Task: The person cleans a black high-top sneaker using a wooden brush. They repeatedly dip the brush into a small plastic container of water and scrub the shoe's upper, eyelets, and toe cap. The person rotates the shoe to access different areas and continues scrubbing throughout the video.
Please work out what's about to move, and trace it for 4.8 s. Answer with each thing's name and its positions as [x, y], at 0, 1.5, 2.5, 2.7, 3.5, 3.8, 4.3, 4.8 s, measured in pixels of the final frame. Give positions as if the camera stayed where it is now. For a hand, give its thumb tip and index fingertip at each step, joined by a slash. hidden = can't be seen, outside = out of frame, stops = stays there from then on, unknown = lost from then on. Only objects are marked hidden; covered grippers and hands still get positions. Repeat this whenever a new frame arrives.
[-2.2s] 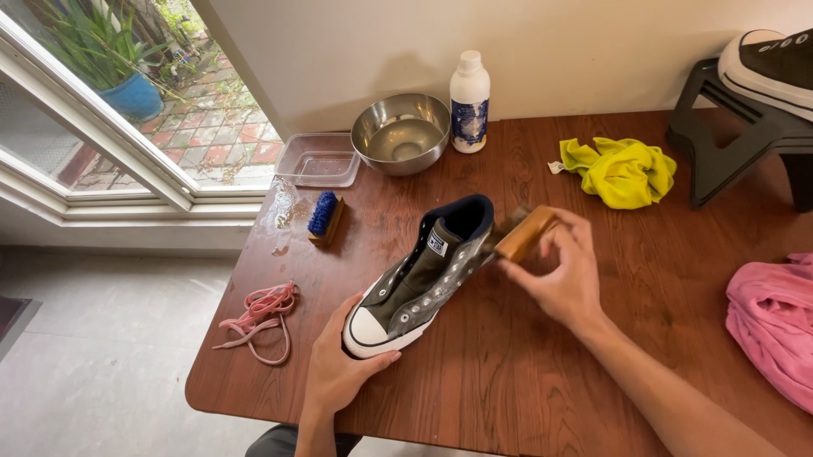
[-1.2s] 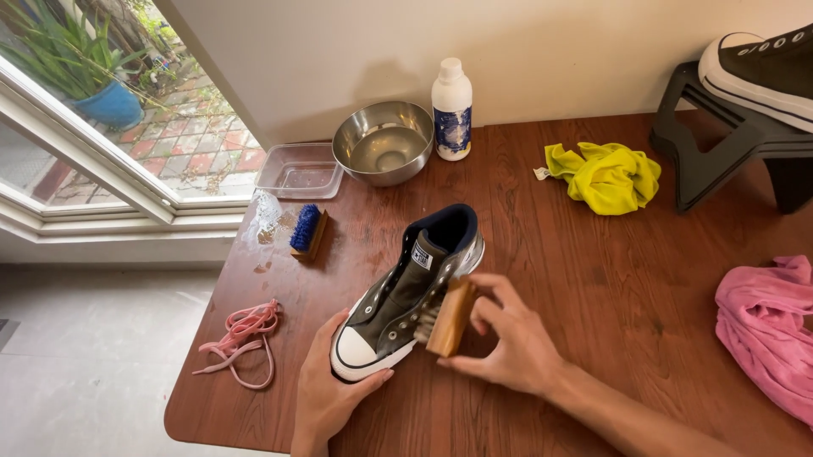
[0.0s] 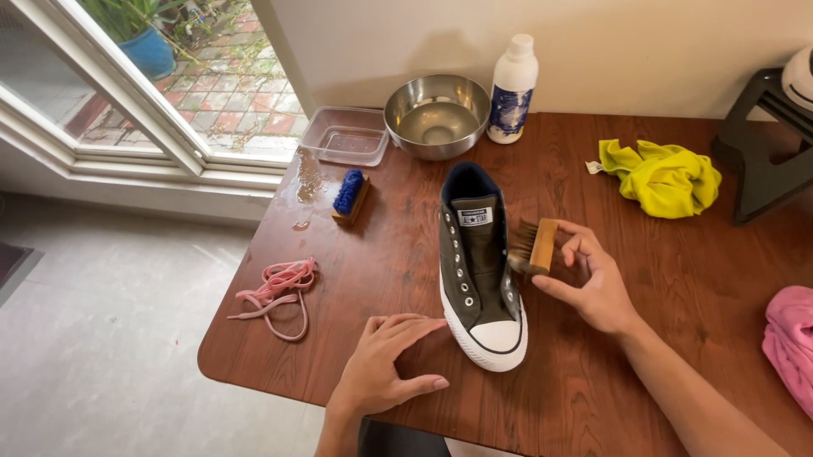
black high-top sneaker: [480, 269] [471, 287] [483, 298] [482, 295] [486, 302] [485, 306] [485, 303] [485, 281]
wooden brush with brown bristles: [536, 246] [527, 278] [538, 251] [534, 255] [525, 262] [506, 274] [507, 249] [498, 231]
left hand: [448, 382]/[446, 325] [455, 398]/[440, 307] [465, 257]/[454, 227] [485, 240]/[469, 237] [474, 241]/[477, 229] [474, 246]/[473, 241] [464, 237]/[466, 236] [454, 214]/[457, 213]
right hand: [539, 283]/[573, 271] [536, 317]/[573, 293] [541, 302]/[583, 275] [531, 300]/[577, 284] [533, 321]/[548, 236] [522, 324]/[518, 230] [528, 305]/[522, 204] [514, 288]/[499, 191]

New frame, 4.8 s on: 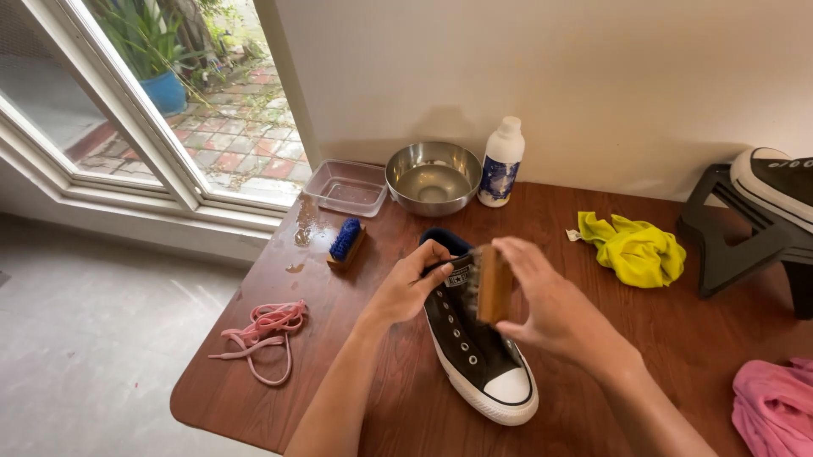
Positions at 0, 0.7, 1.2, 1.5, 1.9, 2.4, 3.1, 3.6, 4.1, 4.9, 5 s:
wooden brush with brown bristles: [489, 284] [492, 318] [485, 284] [497, 268] [497, 298] [496, 323] [482, 284] [484, 293] [487, 302] [485, 302] [492, 314]
right hand: [503, 341]/[491, 248] [516, 359]/[480, 275] [500, 330]/[486, 241] [507, 319]/[505, 228] [517, 342]/[495, 252] [524, 362]/[483, 279] [500, 333]/[481, 243] [505, 347]/[480, 254] [510, 347]/[474, 261] [511, 346]/[478, 261] [517, 359]/[480, 274]

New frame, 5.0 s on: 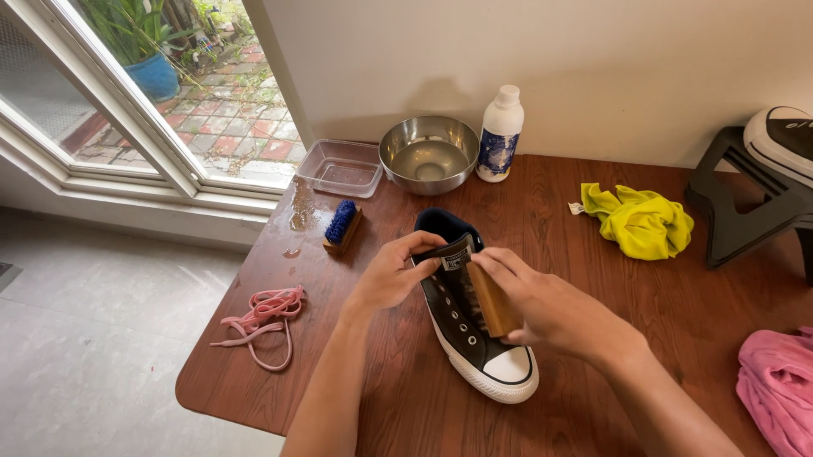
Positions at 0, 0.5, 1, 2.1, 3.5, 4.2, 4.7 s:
wooden brush with brown bristles: [490, 300] [504, 270] [492, 291] [491, 294] [482, 295] [470, 257] [482, 292]
right hand: [517, 344]/[477, 259] [526, 322]/[501, 226] [511, 337]/[481, 248] [521, 336]/[481, 251] [509, 334]/[464, 251] [485, 303]/[468, 229] [514, 329]/[466, 252]

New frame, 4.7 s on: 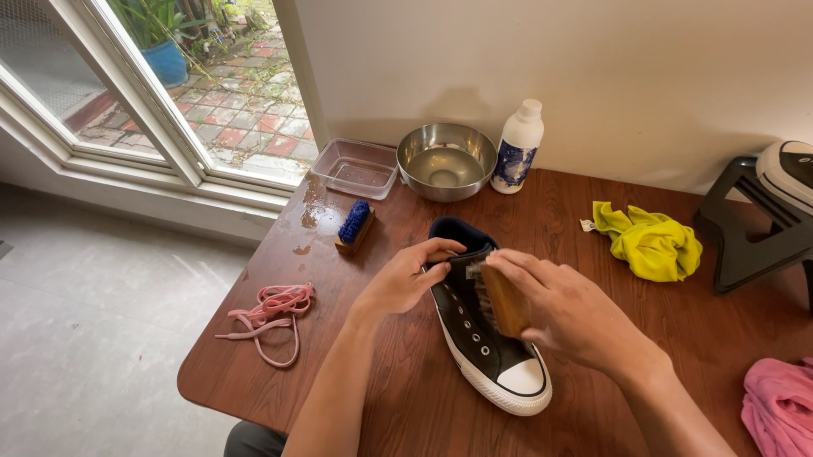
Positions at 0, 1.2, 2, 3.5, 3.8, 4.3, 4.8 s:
black high-top sneaker: [483, 324] [484, 326] [482, 327] [453, 315] [453, 317] [476, 315] [483, 325]
wooden brush with brown bristles: [500, 300] [485, 280] [493, 291] [366, 169] [362, 158] [422, 125] [488, 199]
left hand: [446, 268]/[464, 251] [448, 268]/[463, 256] [447, 267]/[463, 254] [437, 271]/[440, 280] [440, 267]/[445, 273] [447, 262]/[461, 242] [449, 265]/[462, 247]
right hand: [530, 339]/[488, 259] [510, 317]/[479, 248] [519, 337]/[488, 250] [360, 180]/[365, 165] [353, 167]/[361, 153] [404, 118]/[423, 115] [498, 201]/[506, 188]

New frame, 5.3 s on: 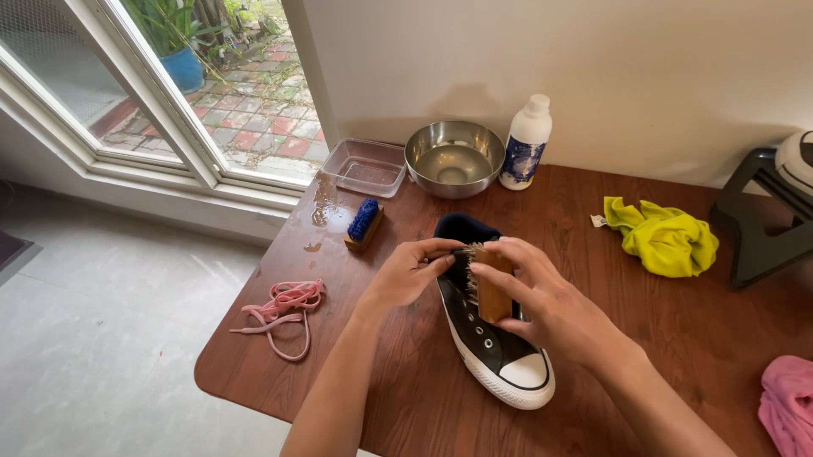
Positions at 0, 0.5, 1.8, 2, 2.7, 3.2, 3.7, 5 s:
wooden brush with brown bristles: [490, 284] [499, 310] [508, 314] [507, 309] [497, 307] [483, 298] [493, 293] [489, 282]
right hand: [502, 324]/[471, 269] [513, 345]/[472, 276] [523, 359]/[491, 272] [521, 348]/[491, 268] [516, 347]/[477, 270] [503, 329]/[468, 265] [513, 335]/[474, 259] [511, 329]/[478, 247]

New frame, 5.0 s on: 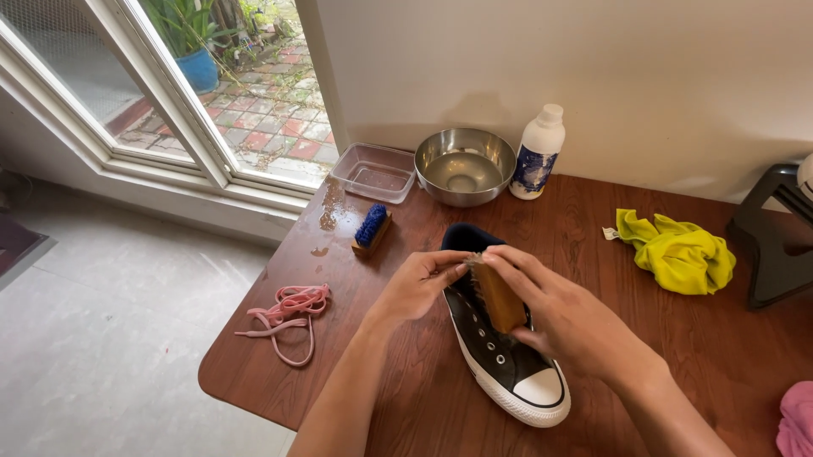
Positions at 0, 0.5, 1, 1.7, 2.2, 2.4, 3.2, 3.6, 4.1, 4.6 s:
wooden brush with brown bristles: [497, 296] [505, 305] [519, 312] [518, 293] [521, 267] [524, 326] [496, 312] [499, 322] [497, 307] [515, 290]
left hand: [467, 268]/[479, 260] [468, 266]/[481, 260] [466, 269]/[479, 259] [467, 274]/[474, 260] [465, 283]/[468, 256] [455, 271]/[469, 248] [462, 271]/[467, 243] [464, 273]/[469, 248] [466, 273]/[469, 254] [467, 276]/[471, 259]
right hand: [518, 345]/[486, 260] [521, 354]/[490, 268] [537, 366]/[502, 274] [531, 346]/[513, 256] [527, 328]/[531, 229] [544, 372]/[506, 284] [525, 347]/[479, 269] [531, 358]/[480, 278] [526, 348]/[483, 269] [528, 342]/[507, 249]

